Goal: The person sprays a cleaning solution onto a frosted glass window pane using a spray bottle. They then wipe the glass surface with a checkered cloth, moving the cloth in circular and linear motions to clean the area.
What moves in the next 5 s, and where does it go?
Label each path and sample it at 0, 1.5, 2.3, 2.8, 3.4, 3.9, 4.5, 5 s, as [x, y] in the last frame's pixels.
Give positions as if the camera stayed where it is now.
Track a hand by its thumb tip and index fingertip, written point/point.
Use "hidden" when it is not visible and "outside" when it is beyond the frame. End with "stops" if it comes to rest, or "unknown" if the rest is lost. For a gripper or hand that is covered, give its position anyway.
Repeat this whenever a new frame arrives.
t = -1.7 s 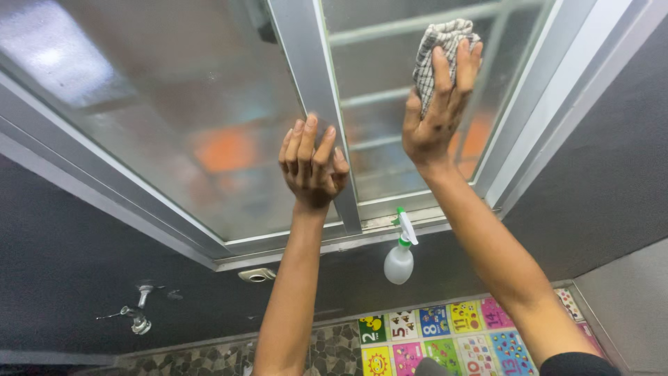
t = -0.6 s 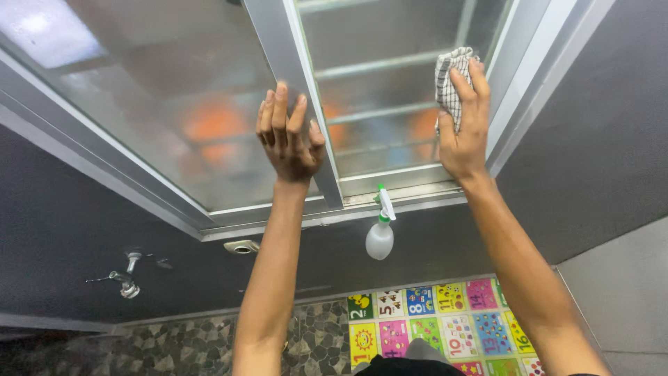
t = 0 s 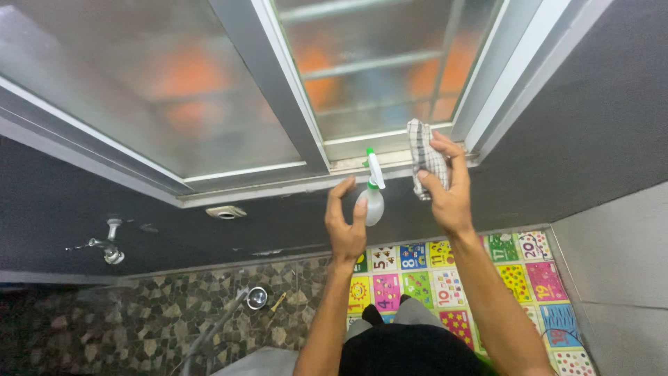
checkered cloth: [427, 159] [329, 235] [351, 224] [361, 219] [366, 227] [369, 232] [375, 234] [407, 229]
white spray bottle with green nozzle: [372, 194] [369, 194] [393, 190] [388, 181] [371, 190] [373, 199] [384, 203] [440, 198]
left hand: [363, 199]/[351, 180] [336, 237]/[333, 229] [357, 225]/[353, 216] [353, 214]/[359, 204] [349, 220]/[360, 205] [351, 228]/[365, 213] [357, 230]/[371, 216] [394, 220]/[405, 212]
right hand: [423, 176]/[431, 145] [368, 186]/[375, 175] [389, 178]/[395, 147] [390, 172]/[388, 123] [352, 175]/[363, 132] [350, 179]/[362, 152] [368, 182]/[377, 148] [435, 174]/[444, 139]

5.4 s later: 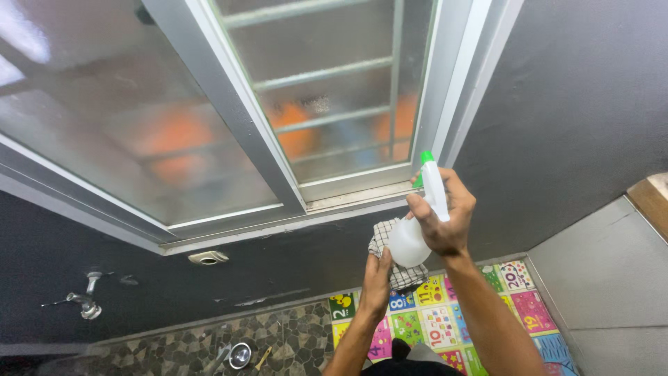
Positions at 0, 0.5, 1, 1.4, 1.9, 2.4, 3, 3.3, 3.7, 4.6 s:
checkered cloth: [395, 257] [384, 272] [377, 286] [378, 288] [380, 285] [350, 269] [354, 277] [360, 280] [360, 280] [318, 117]
white spray bottle with green nozzle: [415, 220] [399, 238] [383, 251] [392, 253] [405, 252] [405, 222] [397, 218] stops
left hand: [385, 249]/[395, 247] [373, 262]/[380, 251] [366, 277]/[373, 269] [371, 282]/[373, 269] [374, 280]/[379, 276] [346, 267]/[343, 255] [349, 274]/[347, 264] [355, 277]/[353, 268] [355, 276]/[354, 266] [324, 125]/[314, 105]
right hand: [414, 195]/[418, 176] [391, 216]/[398, 193] [369, 229]/[376, 208] [393, 245]/[397, 227] [408, 252]/[413, 232] [400, 213]/[410, 199] [394, 215]/[405, 202] [395, 216]/[406, 202] [412, 222]/[426, 205] [402, 80]/[419, 39]

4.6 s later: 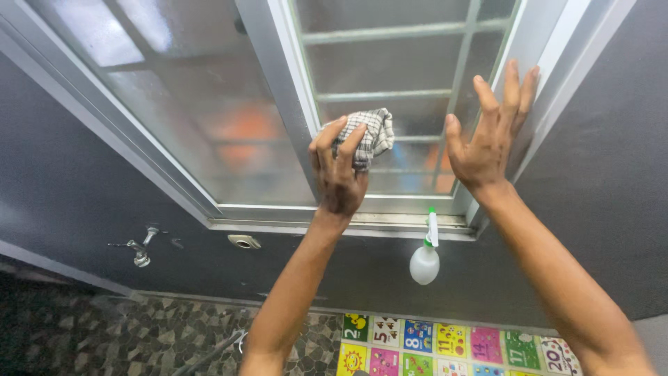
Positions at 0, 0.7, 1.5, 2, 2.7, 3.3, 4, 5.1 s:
checkered cloth: [361, 137] [400, 51] [383, 57] [341, 46] [343, 67] [344, 68] [351, 68] [408, 46]
left hand: [366, 145]/[359, 125] [420, 69]/[430, 40] [405, 79]/[410, 50] [366, 60]/[360, 38] [369, 87]/[360, 62] [371, 90]/[362, 64] [378, 92]/[372, 65] [432, 74]/[435, 46]
right hand: [454, 116]/[477, 80] [448, 110]/[469, 85] [448, 111]/[465, 89] [448, 113]/[464, 93] stops

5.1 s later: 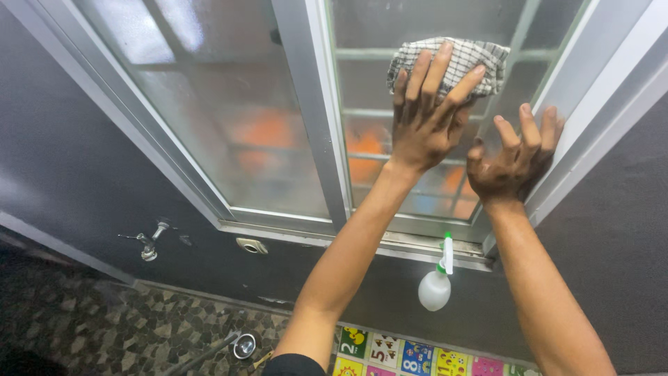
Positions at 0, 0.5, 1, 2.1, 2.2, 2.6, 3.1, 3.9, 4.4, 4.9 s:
checkered cloth: [449, 69] [389, 44] [395, 61] [376, 64] [376, 89] [377, 33] [374, 77] [381, 42] [397, 83] [491, 51]
left hand: [471, 100]/[478, 71] [424, 77]/[414, 45] [420, 89]/[419, 60] [397, 90]/[399, 70] [398, 111]/[396, 92] [402, 64]/[399, 37] [392, 104]/[393, 82] [413, 70]/[407, 41] [421, 112]/[419, 83] [519, 92]/[528, 56]
right hand: [480, 138]/[500, 124] [480, 139]/[498, 123] [480, 139]/[498, 124] [481, 146]/[499, 128] [481, 145]/[499, 128] [480, 141]/[502, 129] [484, 144]/[503, 125] [479, 140]/[496, 128] [474, 149]/[493, 126] [565, 138]/[564, 120]

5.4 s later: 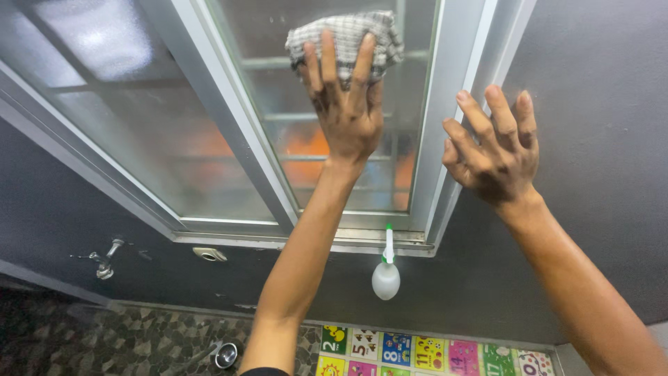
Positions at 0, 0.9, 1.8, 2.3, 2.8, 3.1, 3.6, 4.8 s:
checkered cloth: [345, 48] [390, 70] [364, 82] [388, 96] [389, 58] [378, 117] [388, 104] [389, 43]
left hand: [379, 80]/[374, 47] [418, 100]/[423, 75] [389, 108]/[394, 83] [407, 121]/[417, 100] [416, 90]/[421, 64] [387, 138]/[403, 118] [402, 130]/[418, 106] [414, 75]/[423, 44]

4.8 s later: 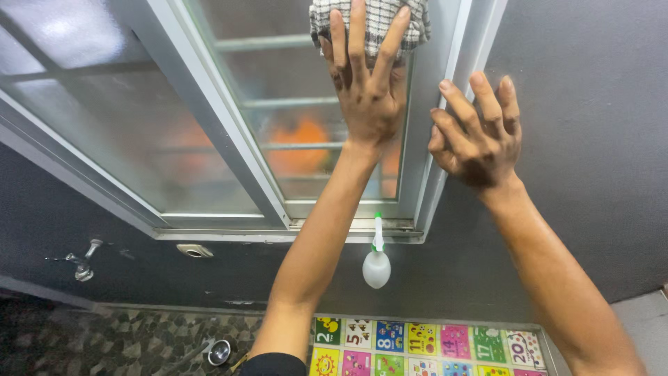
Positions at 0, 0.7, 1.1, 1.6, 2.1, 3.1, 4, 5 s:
checkered cloth: [369, 21] [364, 79] [371, 127] [373, 92] [372, 89] [369, 118] [372, 99] [370, 122]
left hand: [397, 55]/[405, 21] [381, 108]/[391, 80] [389, 146]/[397, 129] [397, 117]/[402, 94] [396, 113]/[399, 90] [390, 137]/[395, 118] [393, 119]/[400, 96] [389, 139]/[395, 123]
right hand: [440, 123]/[439, 114] [444, 125]/[439, 116] [438, 134]/[434, 126] [435, 140]/[434, 127] [435, 140]/[433, 127] [437, 140]/[436, 130] [441, 136]/[433, 129] [436, 141]/[434, 133]

